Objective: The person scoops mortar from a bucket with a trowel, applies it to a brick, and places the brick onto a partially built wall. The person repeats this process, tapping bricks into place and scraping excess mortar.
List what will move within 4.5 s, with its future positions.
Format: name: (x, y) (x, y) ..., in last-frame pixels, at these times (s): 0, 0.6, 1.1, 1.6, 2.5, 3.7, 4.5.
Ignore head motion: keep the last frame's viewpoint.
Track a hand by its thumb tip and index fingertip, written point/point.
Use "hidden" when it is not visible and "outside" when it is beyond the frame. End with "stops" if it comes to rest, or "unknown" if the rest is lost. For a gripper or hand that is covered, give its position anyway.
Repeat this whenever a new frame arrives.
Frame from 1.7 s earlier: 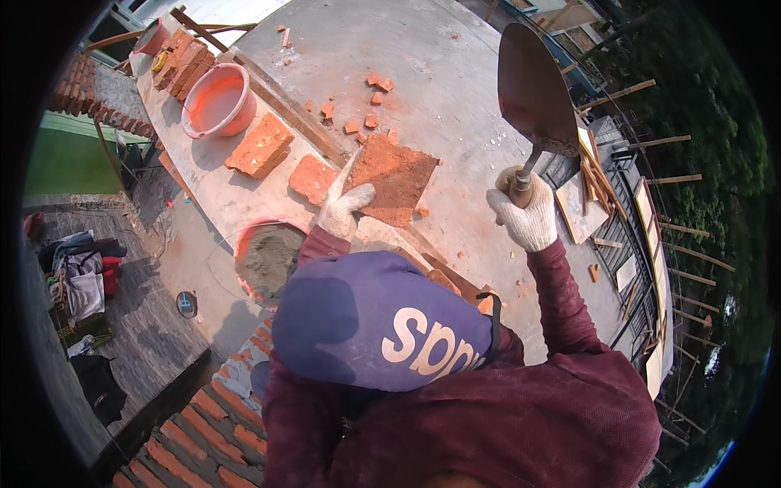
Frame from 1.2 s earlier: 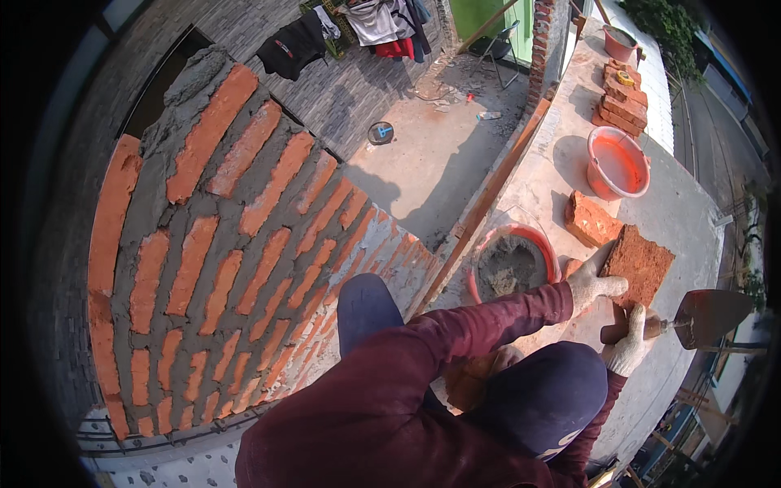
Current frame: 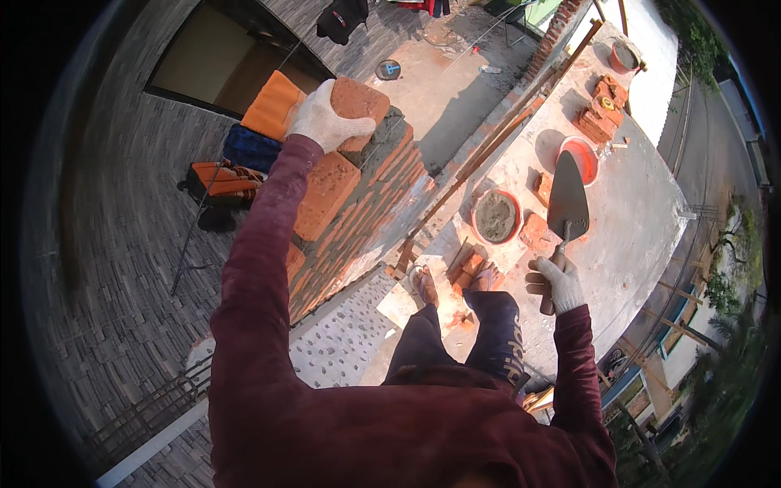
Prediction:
steel trowel with wooden handle: (567, 210) (559, 287) (534, 244) (376, 96) (353, 112) (394, 163) (368, 79)
red half brick: (356, 112) (371, 117) (381, 120) (376, 121) (380, 118) (380, 121) (368, 122)
right hand: (541, 259)/(538, 261) (534, 325)/(534, 330) (516, 296)/(521, 301) (401, 166)/(411, 137) (362, 174)/(375, 147) (407, 194)/(379, 215) (422, 93)/(423, 79)

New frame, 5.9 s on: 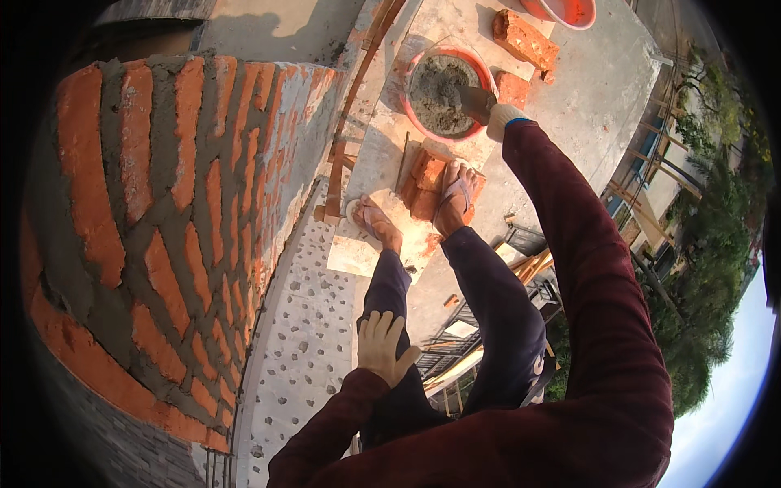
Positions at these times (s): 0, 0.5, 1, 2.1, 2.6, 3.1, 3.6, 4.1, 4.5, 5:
steel trowel with wooden handle: (478, 105) (451, 117) (499, 172) hidden hidden (478, 69) (451, 113) (485, 156) hidden hidden
left hand: (417, 349)/(401, 319) (402, 361)/(391, 331) unknown
right hand: (489, 125)/(491, 124) (458, 147)/(455, 138) (540, 255)/(533, 237) unknown

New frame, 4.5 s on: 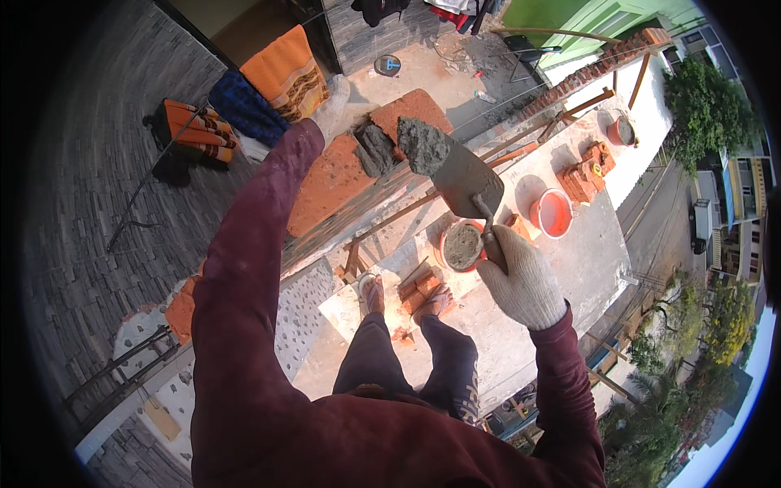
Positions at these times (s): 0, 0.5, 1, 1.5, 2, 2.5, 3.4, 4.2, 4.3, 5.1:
steel trowel with wooden handle: (466, 183) (403, 172) (400, 170) (376, 200) (379, 92) (443, 158) (463, 250) (472, 268) (476, 267) (436, 172)
left hand: (344, 71)/(378, 100) (372, 88)/(387, 98) (373, 103)/(379, 94) (350, 73)/(362, 78) (244, 89)/(292, 88) (317, 307)/(347, 311) (373, 363)/(367, 335) (344, 236)/(382, 232) (339, 223)/(384, 215) (346, 191)/(395, 163)
right hand: (487, 260)/(492, 240) (436, 224)/(450, 226) (422, 221)/(437, 219) (404, 253)/(417, 250) (434, 75)/(434, 74) (499, 169)/(484, 154) (465, 264)/(465, 265) (478, 302)/(476, 295) (484, 306)/(482, 297) (478, 223)/(483, 231)

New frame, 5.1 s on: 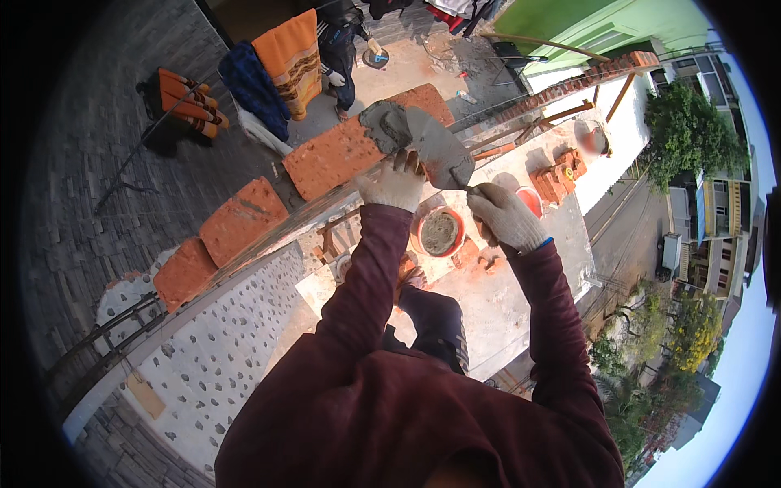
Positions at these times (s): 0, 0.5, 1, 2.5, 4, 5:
steel trowel with wooden handle: (442, 154) (424, 149) (432, 141) (411, 161) (447, 117) hidden
left hand: (352, 166)/(397, 145) (359, 165)/(391, 145) (330, 237)/(367, 248) (286, 303)/(294, 317) (296, 311)/(305, 316) (373, 342)/(364, 318)
right hand: (474, 199)/(477, 206) (446, 185)/(448, 191) (451, 191)/(462, 181) (425, 196)/(438, 199) (495, 113)/(497, 113) (456, 230)/(457, 229)

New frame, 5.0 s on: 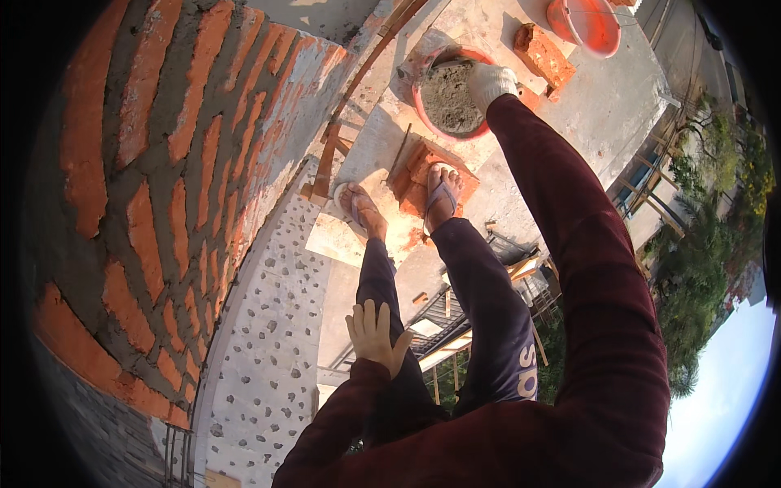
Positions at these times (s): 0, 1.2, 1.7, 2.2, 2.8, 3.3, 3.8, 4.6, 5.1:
steel trowel with wooden handle: hidden (454, 113) (513, 261) hidden (134, 402) (119, 399) (130, 385) (342, 268) (480, 96)
left hand: (409, 334)/(383, 305) (379, 344)/(356, 312) unknown
right hand: (479, 83)/(482, 81) (465, 161)/(461, 150) (591, 357)/(578, 320) unknown

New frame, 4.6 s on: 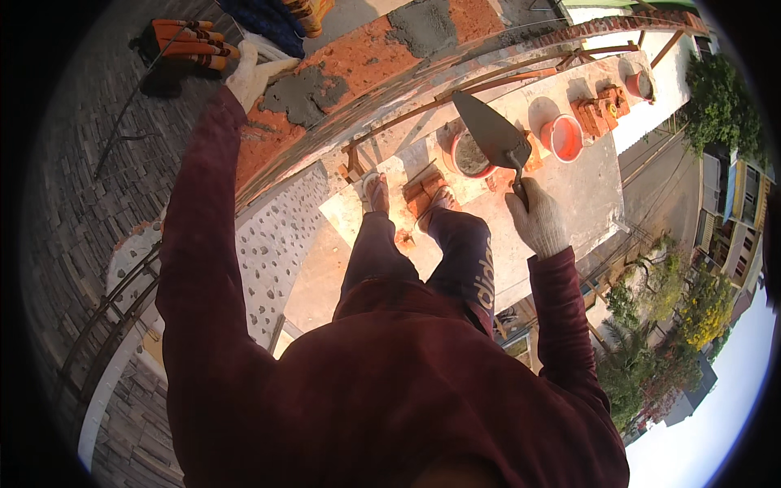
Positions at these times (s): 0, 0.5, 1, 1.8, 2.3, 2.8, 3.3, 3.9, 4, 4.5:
steel trowel with wooden handle: (494, 134) (484, 157) (471, 159) (484, 123) (360, 90) (341, 116) (352, 108) (384, 120) (384, 129) (413, 77)
left hand: (250, 42)/(291, 57) (200, 58)/(249, 81) (209, 60)/(250, 89) (234, 58)/(280, 77) (262, 27)/(301, 40) (265, 31)/(298, 42) (254, 41)/(285, 49) (265, 28)/(297, 32) (265, 26)/(297, 29) (263, 21)/(293, 23)
right hand: (510, 195)/(519, 193) (490, 156)/(492, 156) (474, 175)/(475, 174) (535, 191)/(530, 166) (407, 136)/(407, 142) (384, 155)/(396, 158) (397, 139)/(414, 148) (445, 150)/(450, 134) (445, 134)/(444, 118) (472, 110)/(475, 90)

